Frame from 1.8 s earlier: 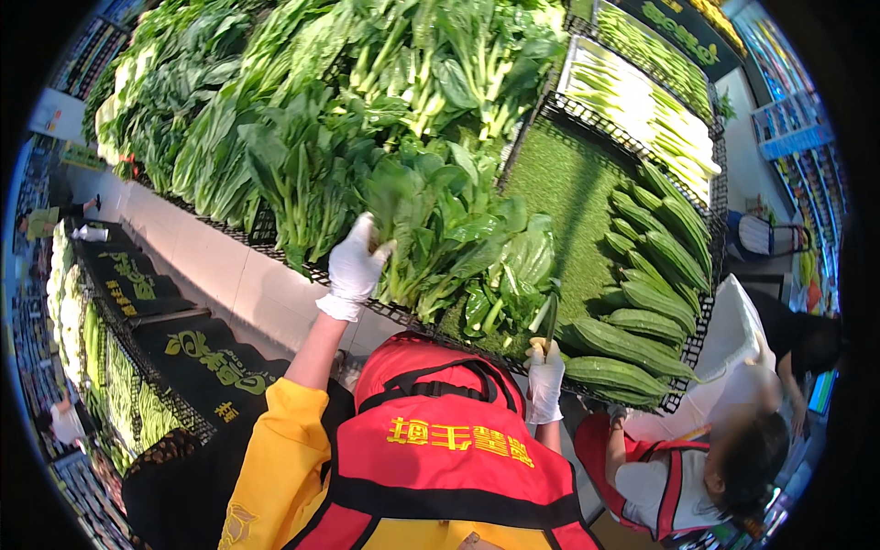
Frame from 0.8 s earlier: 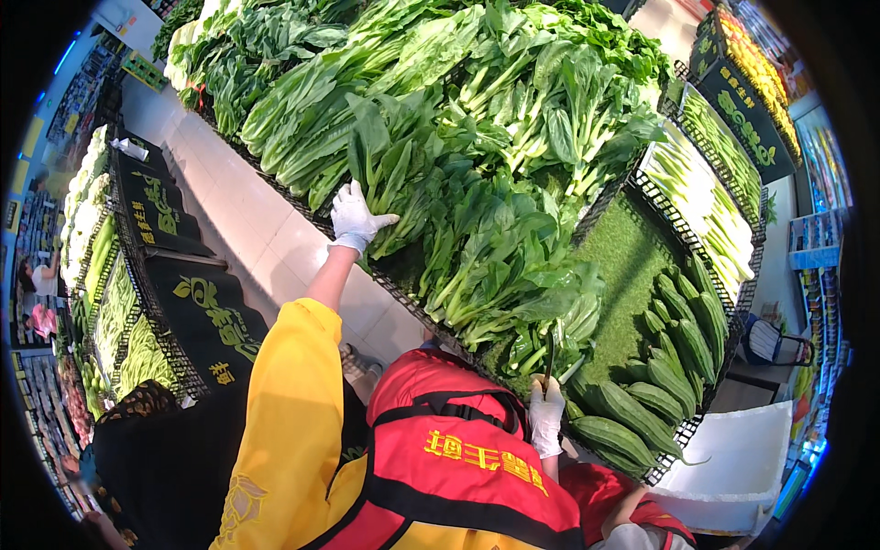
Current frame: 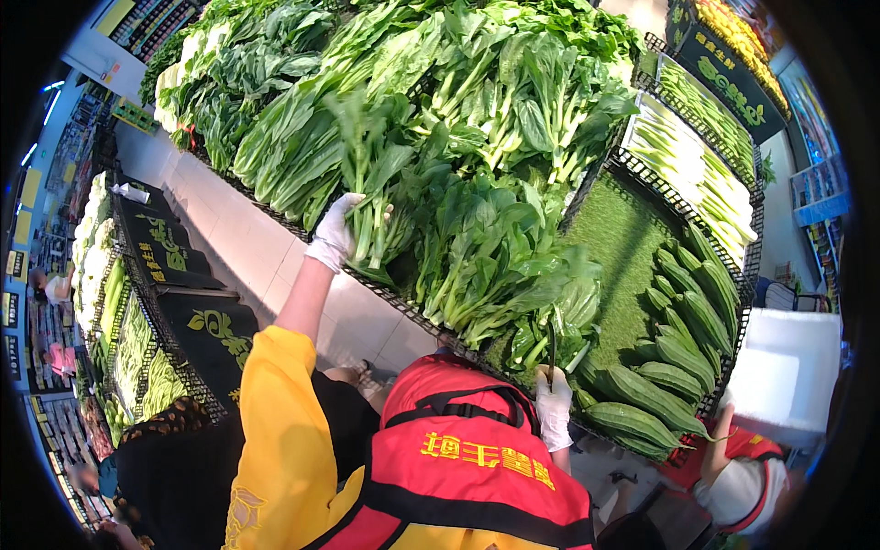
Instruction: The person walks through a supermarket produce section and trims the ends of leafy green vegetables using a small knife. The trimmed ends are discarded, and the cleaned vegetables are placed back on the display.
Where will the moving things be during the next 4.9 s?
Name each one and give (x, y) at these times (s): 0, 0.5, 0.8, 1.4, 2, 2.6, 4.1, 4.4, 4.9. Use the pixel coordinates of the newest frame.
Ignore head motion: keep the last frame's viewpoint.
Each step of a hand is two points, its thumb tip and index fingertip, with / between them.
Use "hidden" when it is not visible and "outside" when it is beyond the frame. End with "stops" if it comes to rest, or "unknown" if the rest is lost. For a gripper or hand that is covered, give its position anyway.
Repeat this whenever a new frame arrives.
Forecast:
small knife: (553, 346) (592, 299) (610, 314) (602, 322) (623, 348) (554, 307) (560, 336) (545, 323) (549, 325)
large bunch of leafy greens: (369, 179) (526, 230) (581, 269) (558, 271) (555, 242) (538, 219) (497, 290) (490, 299) (517, 281)
single green leaf with stalk: hidden hidden hidden hidden (579, 303) (591, 319) hidden hidden hidden
left hand: (356, 193)/(380, 197) (532, 291)/(539, 265) (559, 309)/(556, 290) (539, 304)/(546, 299) (541, 296)/(534, 271) (553, 288)/(548, 276) (512, 293)/(526, 282) (505, 297)/(516, 290) (515, 286)/(530, 277)
right hand: (540, 374)/(540, 370) (542, 329)/(565, 309) (562, 328)/(585, 312) (568, 335)/(579, 328) (588, 365)/(593, 358) (531, 332)/(544, 321) (548, 347)/(555, 340) (537, 339)/(545, 330) (535, 343)/(534, 341)

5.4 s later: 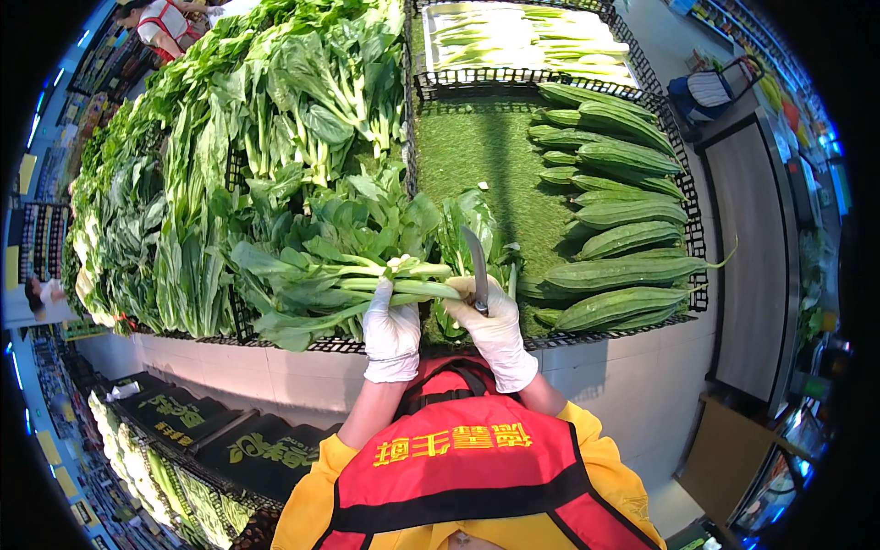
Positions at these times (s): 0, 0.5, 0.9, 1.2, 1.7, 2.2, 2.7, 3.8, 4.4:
small knife: (477, 269) (462, 279) (465, 286) (504, 283) (470, 289) (358, 258) (393, 270) (526, 292) (529, 300)
large bunch of leafy greens: (337, 286) (330, 291) (336, 284) (286, 265) (353, 247) stops
left hand: (385, 280)/(390, 259) (395, 272)/(376, 262) (400, 268)/(390, 262) (322, 254)/(321, 243) (366, 304)/(335, 288) (330, 306)/(316, 305) (262, 302)/(258, 302) (286, 337)/(273, 322) (271, 348)/(268, 348)
right hand: (448, 301)/(453, 282) (470, 295)/(471, 283) (469, 308)/(470, 305) (498, 304)/(491, 312) (470, 312)/(469, 312) (372, 265)/(354, 250) (396, 296)/(385, 278) (509, 318)/(514, 303) (511, 327)/(516, 312)

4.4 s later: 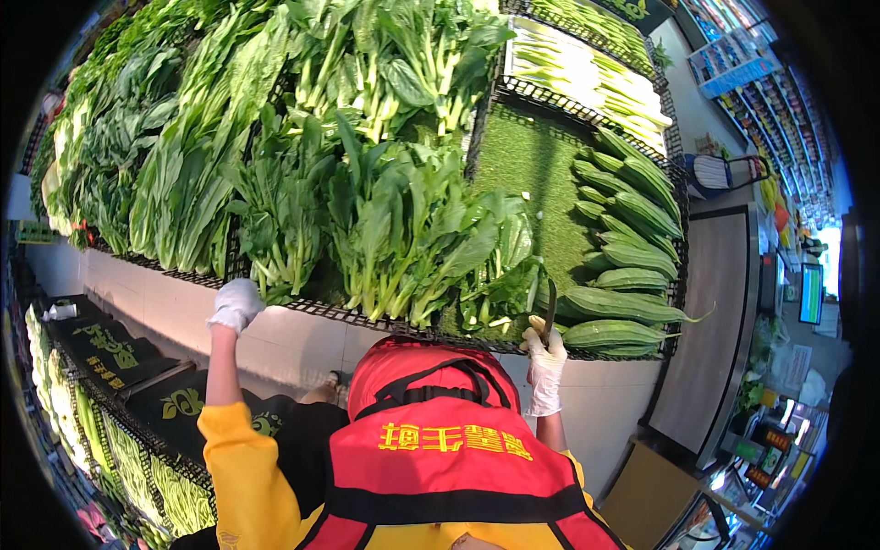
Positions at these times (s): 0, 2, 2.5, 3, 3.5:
small knife: (550, 311) (502, 293) (505, 297) (519, 288) (520, 287)
small bunch of leafy greens: (275, 227) (421, 279) (440, 284) (434, 246) (320, 237)
left hand: (257, 301)/(251, 300) (422, 276)/(439, 253) (452, 286)/(456, 262) (453, 277)/(459, 257) (327, 276)/(307, 257)
right hand: (529, 332)/(534, 319) (491, 313)/(492, 299) (500, 307)/(497, 305) (511, 311)/(510, 302) (511, 314)/(511, 298)

